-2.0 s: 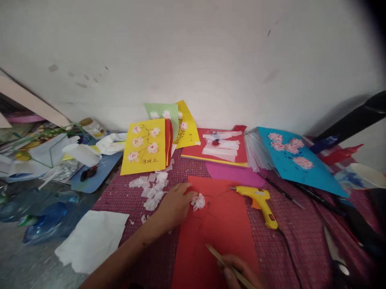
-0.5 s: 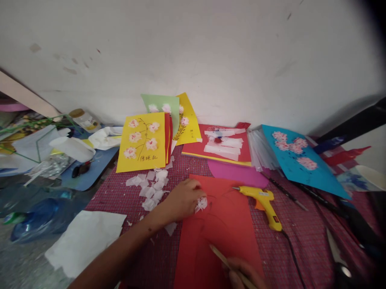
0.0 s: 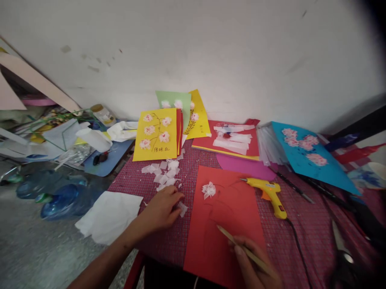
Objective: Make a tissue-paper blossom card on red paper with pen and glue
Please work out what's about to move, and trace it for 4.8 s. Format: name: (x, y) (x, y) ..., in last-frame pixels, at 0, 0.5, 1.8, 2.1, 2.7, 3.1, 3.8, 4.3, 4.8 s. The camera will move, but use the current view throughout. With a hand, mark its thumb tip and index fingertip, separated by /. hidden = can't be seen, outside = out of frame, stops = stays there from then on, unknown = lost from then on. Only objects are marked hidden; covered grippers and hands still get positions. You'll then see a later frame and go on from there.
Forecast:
wooden pen-like stick: hidden (244, 251) (240, 237) (235, 204) (217, 162) (213, 163) (209, 165) (207, 169) (207, 175)
small white tissue-paper piece: (182, 210) (183, 206) (219, 236) (216, 209) hidden hidden hidden hidden hidden
left hand: (178, 208)/(183, 202) (181, 206)/(178, 209) (214, 236)/(214, 238) (211, 208)/(212, 210) (207, 179)/(207, 177) (206, 178)/(204, 178) (205, 181)/(206, 179) (204, 183)/(206, 179) (202, 183)/(204, 181)

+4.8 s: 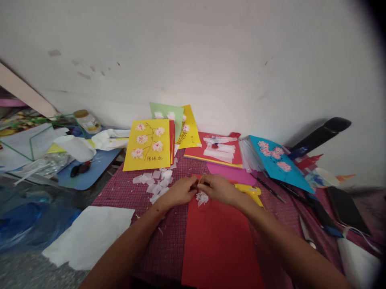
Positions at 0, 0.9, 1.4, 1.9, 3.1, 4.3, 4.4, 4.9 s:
wooden pen-like stick: (201, 182) (240, 228) (246, 239) (245, 239) (228, 218) (225, 210) stops
left hand: (196, 190)/(198, 188) (192, 190)/(202, 190) (192, 191)/(197, 192) (192, 193)/(202, 194) (193, 194)/(203, 197) stops
right hand: (200, 185)/(200, 190) (235, 226)/(228, 224) (241, 238)/(236, 235) (240, 238)/(236, 234) (225, 220)/(219, 217) (219, 208)/(214, 207) stops

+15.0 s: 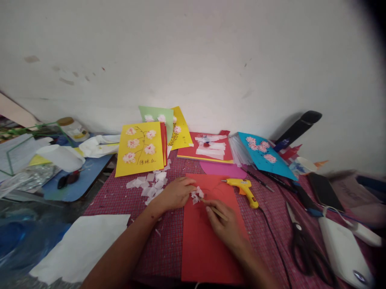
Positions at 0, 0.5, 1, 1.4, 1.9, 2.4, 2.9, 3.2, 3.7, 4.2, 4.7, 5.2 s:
wooden pen-like stick: (214, 210) (215, 209) (213, 208) (214, 208) (213, 210) (218, 214) (229, 218) (223, 220) stops
yellow hot glue gun: (244, 187) (244, 187) (244, 187) (244, 187) (244, 187) (244, 187) (244, 187) (244, 187) (243, 187) (250, 185) (234, 192) (215, 196)
left hand: (189, 191)/(199, 191) (188, 194)/(200, 193) (189, 195)/(198, 197) (189, 194)/(198, 196) (189, 193)/(198, 194) (188, 192)/(196, 192) (192, 197)/(199, 195) (194, 203)/(199, 198) (190, 198)/(199, 197) (188, 197)/(196, 200) (186, 195)/(199, 194) (185, 199)/(199, 201)
right hand: (209, 208)/(204, 206) (210, 207)/(204, 204) (209, 207)/(204, 204) (209, 207)/(204, 204) (208, 209)/(203, 207) (214, 213)/(208, 211) (228, 218)/(220, 210) (237, 225)/(224, 213) (246, 196)/(246, 195) (243, 193)/(245, 197) (226, 199)/(225, 198) (219, 205)/(213, 203)

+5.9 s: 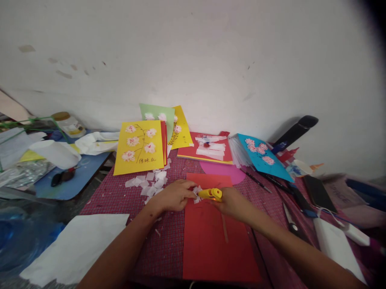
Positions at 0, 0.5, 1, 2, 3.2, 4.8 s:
yellow hot glue gun: (212, 194) (212, 193) (211, 194) (218, 188) (228, 190) (232, 183)
left hand: (186, 198)/(198, 201) (187, 199)/(198, 201) (187, 199)/(197, 202) (187, 199)/(197, 202) (194, 201)/(200, 188) (189, 198)/(200, 189)
right hand: (213, 200)/(212, 201) (210, 198)/(212, 197) (211, 199)/(213, 199) (220, 197)/(218, 195) (225, 191)/(229, 200) (236, 189)/(239, 189)

